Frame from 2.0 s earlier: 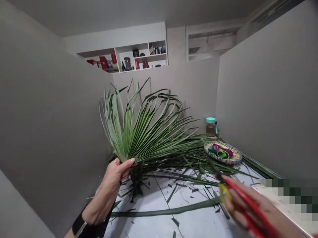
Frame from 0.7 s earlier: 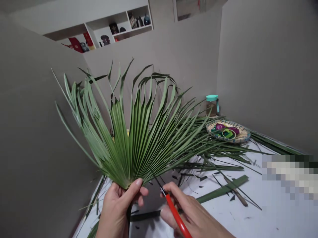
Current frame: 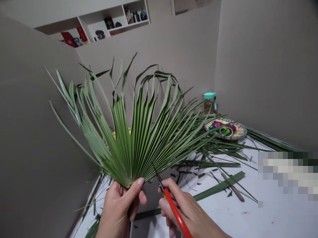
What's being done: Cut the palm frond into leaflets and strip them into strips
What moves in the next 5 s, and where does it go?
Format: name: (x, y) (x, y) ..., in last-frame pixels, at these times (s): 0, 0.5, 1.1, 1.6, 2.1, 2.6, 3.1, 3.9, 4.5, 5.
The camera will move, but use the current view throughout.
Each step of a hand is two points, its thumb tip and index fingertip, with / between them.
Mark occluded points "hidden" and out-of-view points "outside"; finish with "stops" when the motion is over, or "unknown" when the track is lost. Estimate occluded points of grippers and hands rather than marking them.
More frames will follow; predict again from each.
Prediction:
fan palm frond leaflets: (135, 136) (134, 138) (135, 137) (134, 137) (134, 138) (135, 136) (126, 135) (128, 131) (131, 130) (134, 135)
red and yellow scissors: (170, 202) (168, 198) (168, 199) (169, 204) (168, 203) (163, 202) (164, 191) (160, 182) (158, 176) (160, 176)
left hand: (145, 177)/(136, 189) (144, 175)/(133, 192) (144, 176)/(133, 191) (144, 176)/(132, 190) (144, 178)/(132, 197) (141, 175)/(132, 201) (134, 172)/(133, 188) (131, 167)/(133, 190) (128, 169)/(131, 194) (133, 174)/(133, 188)
right hand: (157, 196)/(158, 199) (159, 199)/(160, 200) (160, 200)/(160, 203) (161, 206)/(159, 203) (157, 198)/(158, 204) (150, 194)/(153, 198) (151, 186)/(157, 194) (143, 179)/(154, 183) (140, 183)/(155, 178) (143, 182)/(160, 176)

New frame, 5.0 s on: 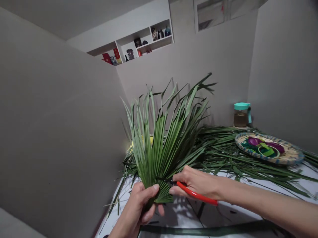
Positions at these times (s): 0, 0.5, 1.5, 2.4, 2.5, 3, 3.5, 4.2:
fan palm frond leaflets: (160, 142) (160, 144) (166, 146) (170, 147) (170, 147) (171, 147) (173, 147) (172, 150)
red and yellow scissors: (186, 190) (181, 187) (180, 181) (179, 181) (180, 182) (179, 182) (178, 183) (177, 187)
left hand: (159, 182)/(159, 197) (161, 185)/(161, 204) (163, 187)/(165, 199) (169, 188)/(168, 207) (170, 190)/(167, 209) (170, 191)/(166, 203) (171, 188)/(165, 202) (171, 192)/(171, 204)
right hand: (169, 193)/(186, 190) (165, 195)/(183, 187) (168, 197)/(182, 184) (163, 192)/(180, 185) (164, 192)/(181, 186) (162, 194)/(180, 185) (162, 195)/(179, 188) (161, 195)/(180, 191)

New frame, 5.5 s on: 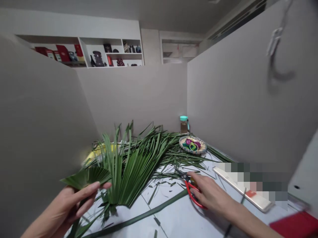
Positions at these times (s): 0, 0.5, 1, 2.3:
fan palm frond leaflets: (133, 169) (133, 169) (133, 169) (144, 156)
red and yellow scissors: (191, 188) (199, 188) stops
palm stalk with fan-shaped stub: hidden (94, 192) (51, 216) (131, 173)
right hand: (194, 186)/(187, 177) (185, 194)/(178, 186) (155, 191)/(154, 188) (139, 159)/(138, 158)

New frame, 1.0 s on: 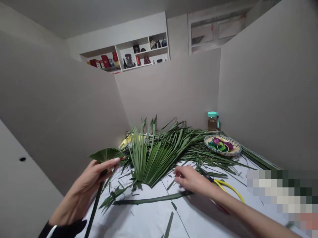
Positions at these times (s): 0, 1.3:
fan palm frond leaflets: (155, 155) (164, 147)
palm stalk with fan-shaped stub: (103, 173) (153, 159)
left hand: (120, 159)/(116, 163) (161, 159)/(161, 152)
right hand: (172, 179)/(172, 177) (160, 149)/(159, 148)

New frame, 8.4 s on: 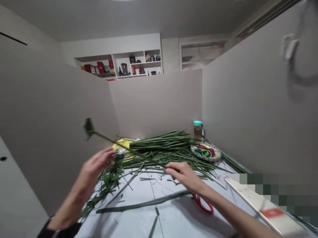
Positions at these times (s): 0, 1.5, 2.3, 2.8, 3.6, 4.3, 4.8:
red and yellow scissors: (202, 202) (202, 202) (205, 181) (207, 193) (205, 186) stops
long single palm leaflet: (147, 204) (147, 204) (147, 204) (147, 204) (181, 154) (170, 147) (189, 131)
left hand: (118, 157)/(117, 153) (138, 173)/(137, 166) unknown
right hand: (164, 169)/(164, 175) (183, 161)/(184, 166) (204, 178)/(198, 172) (214, 193)/(204, 184) (226, 157)/(218, 162) (182, 141)/(175, 137) (191, 128)/(190, 127)

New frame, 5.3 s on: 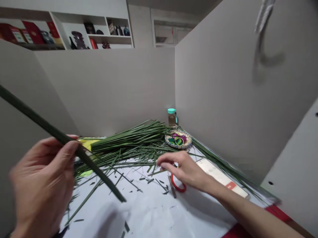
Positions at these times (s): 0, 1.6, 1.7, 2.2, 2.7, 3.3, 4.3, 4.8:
long single palm leaflet: (62, 138) (95, 195) (93, 196) (102, 189) (105, 181) (120, 175) (142, 164) (145, 162)
left hand: (84, 138)/(79, 134) (53, 167)/(63, 163) (51, 168)/(59, 165) (64, 171)/(69, 166) (67, 182)/(77, 181) (91, 198)/(96, 198) (127, 195)/(128, 203) unknown

